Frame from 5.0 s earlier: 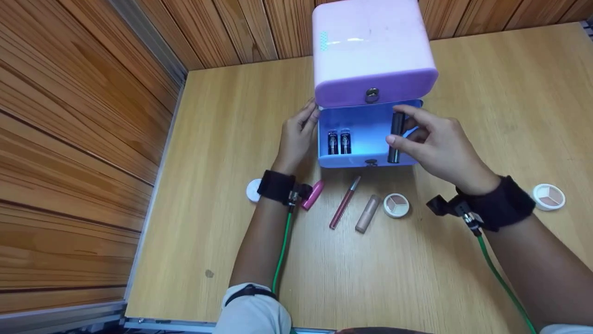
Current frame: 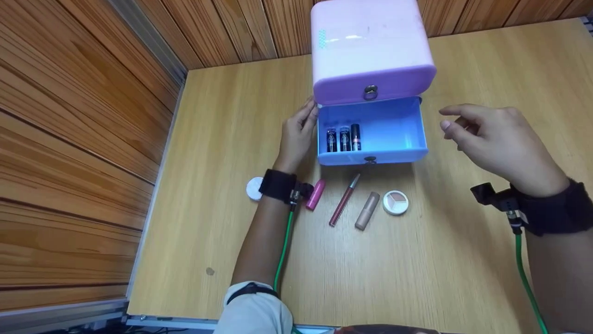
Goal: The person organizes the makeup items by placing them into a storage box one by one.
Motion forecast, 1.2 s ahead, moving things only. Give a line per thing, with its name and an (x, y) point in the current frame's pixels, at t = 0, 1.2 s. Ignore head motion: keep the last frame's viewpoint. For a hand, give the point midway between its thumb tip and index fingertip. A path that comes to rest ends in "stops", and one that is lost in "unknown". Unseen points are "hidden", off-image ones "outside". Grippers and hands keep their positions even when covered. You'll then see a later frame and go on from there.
right hand: (443, 119) (377, 209)

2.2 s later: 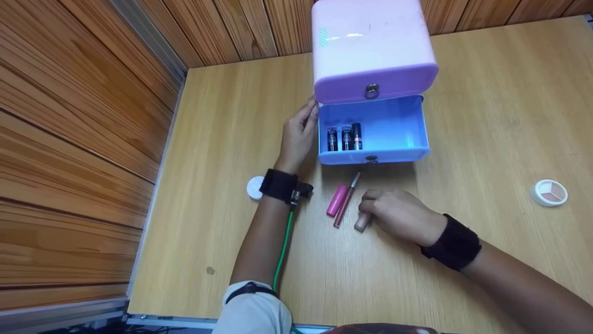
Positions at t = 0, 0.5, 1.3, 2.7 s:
beige makeup tube: (365, 217) (363, 220) (369, 209) (383, 149)
right hand: (374, 214) (371, 219) (375, 203) (385, 149)

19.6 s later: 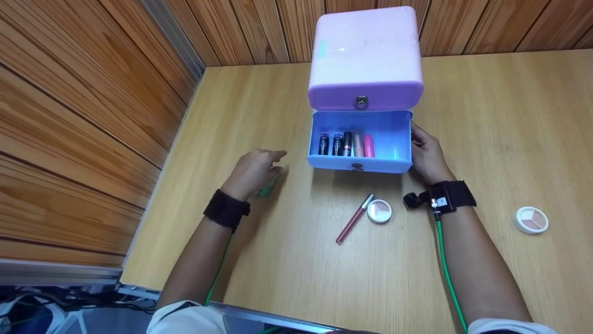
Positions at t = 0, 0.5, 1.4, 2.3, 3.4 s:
green makeup tube: (270, 184) (274, 182) (292, 185) (320, 158) (385, 134)
left hand: (288, 164) (287, 178) (307, 177) (336, 147) (397, 127)

